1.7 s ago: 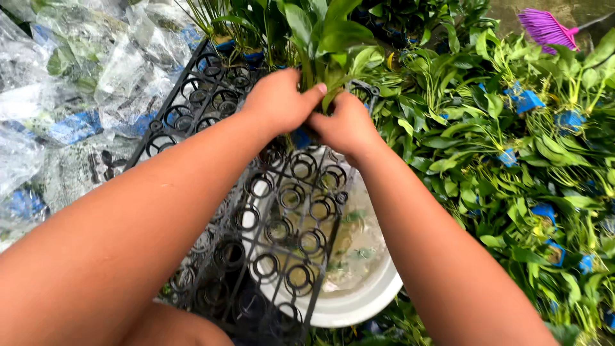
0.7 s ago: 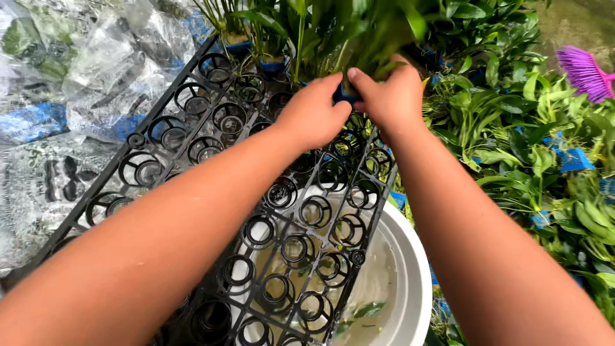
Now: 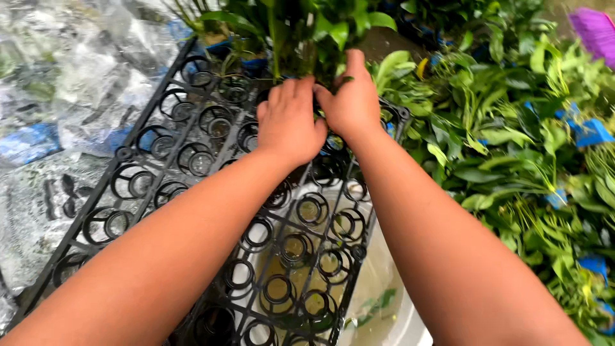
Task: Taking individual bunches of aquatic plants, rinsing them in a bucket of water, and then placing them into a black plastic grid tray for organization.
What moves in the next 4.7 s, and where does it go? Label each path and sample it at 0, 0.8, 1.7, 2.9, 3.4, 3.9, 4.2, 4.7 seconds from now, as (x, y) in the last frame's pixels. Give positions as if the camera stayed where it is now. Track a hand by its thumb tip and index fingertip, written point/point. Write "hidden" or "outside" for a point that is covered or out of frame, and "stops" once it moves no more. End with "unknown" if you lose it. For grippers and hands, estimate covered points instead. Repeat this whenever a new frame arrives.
aquatic plant bunch in blue pot: (327, 43) (355, 41) stops
aquatic plant bunch in blue pot: hidden hidden (582, 310) (560, 294) (611, 328) outside (478, 345) outside
left hand: (319, 121)/(310, 83) (480, 277)/(478, 247) (581, 302)/(560, 281) (545, 244)/(536, 236) (440, 326)/outside outside outside outside
right hand: (316, 92)/(341, 62) (526, 198)/(527, 191) (575, 302)/(590, 291) (557, 296)/(578, 258) outside outside outside outside

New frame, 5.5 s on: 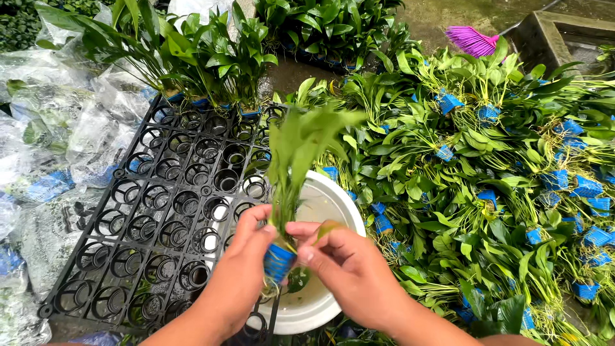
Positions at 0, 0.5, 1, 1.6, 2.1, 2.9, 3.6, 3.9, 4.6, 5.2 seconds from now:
aquatic plant bunch in blue pot: (291, 187) (285, 178) (296, 193) (275, 187) (320, 201) (305, 196) (286, 197) (269, 190) (294, 194) (271, 185)
left hand: (272, 228)/(281, 214) (279, 229)/(271, 200) (286, 233)/(297, 215) (265, 220)/(275, 202) (301, 258)/(298, 215) (297, 247)/(290, 216) (282, 235)/(290, 217) (266, 225)/(277, 211) (286, 244)/(299, 223) (263, 223)/(261, 210)
right hand: (304, 251)/(303, 261) (317, 224)/(318, 234) (308, 233)/(299, 226) (308, 228)/(326, 253) (306, 241)/(313, 244) (329, 213)/(343, 224) (303, 238)/(306, 247) (305, 232)/(311, 243) (298, 251)/(302, 258) (304, 243)/(320, 240)

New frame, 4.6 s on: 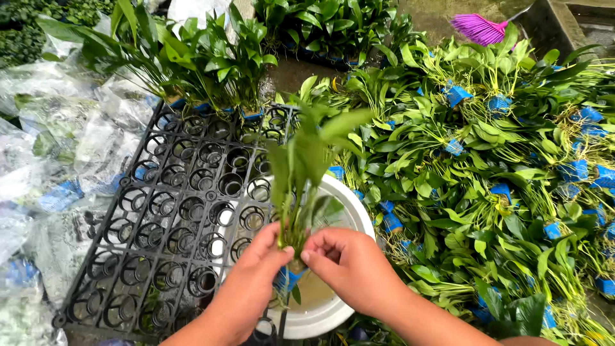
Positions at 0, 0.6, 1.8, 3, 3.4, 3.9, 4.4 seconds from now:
aquatic plant bunch in blue pot: (298, 197) (277, 186) (351, 253) (343, 200) (227, 170) (244, 67) (230, 71)
left hand: (291, 249)/(304, 227) (267, 228)/(265, 214) (350, 254)/(343, 253) (333, 188)/(333, 204) (304, 174)/(294, 173) (275, 114)/(268, 114) (274, 151)/(265, 128)
right hand: (304, 255)/(308, 262) (310, 247)/(326, 243) (324, 229)/(350, 232) (361, 184)/(339, 194) (269, 202)/(278, 172) (282, 108)/(294, 116) (275, 122)/(285, 105)

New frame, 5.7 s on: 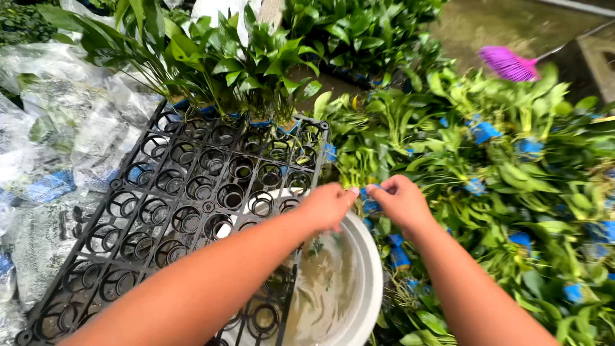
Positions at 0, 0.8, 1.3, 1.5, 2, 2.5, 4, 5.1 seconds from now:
aquatic plant bunch in blue pot: (362, 171) (325, 240) (327, 218) (326, 210) (313, 218) (308, 218) (301, 216) (310, 224)
left hand: (357, 190)/(346, 206) (325, 302)/(328, 297) (318, 305)/(316, 286) (318, 296)/(319, 276) (314, 293)/(320, 283) (312, 296)/(315, 275) (304, 277)/(306, 270) (304, 276)/(313, 271)
right hand: (364, 190)/(377, 191) (349, 311)/(342, 319) (345, 310)/(337, 300) (349, 299)/(354, 296) (342, 309)/(335, 306) (345, 298)/(343, 304) (325, 302)/(317, 293) (342, 303)/(337, 291)

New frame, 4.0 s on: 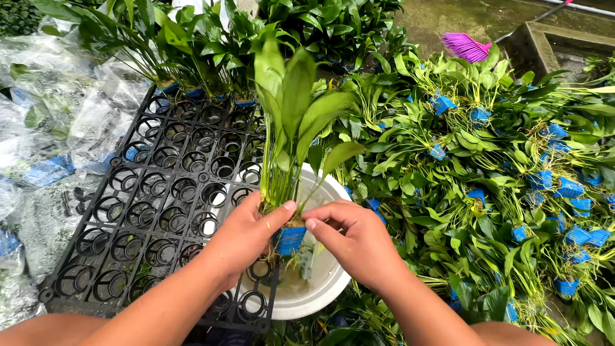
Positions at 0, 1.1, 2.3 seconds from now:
aquatic plant bunch in blue pot: (288, 159) (295, 163) (308, 181)
left hand: (293, 204)/(294, 203) (293, 201)/(300, 202) (300, 225)/(309, 232)
right hand: (310, 222)/(304, 218) (323, 217)/(319, 212) (321, 234)/(317, 246)

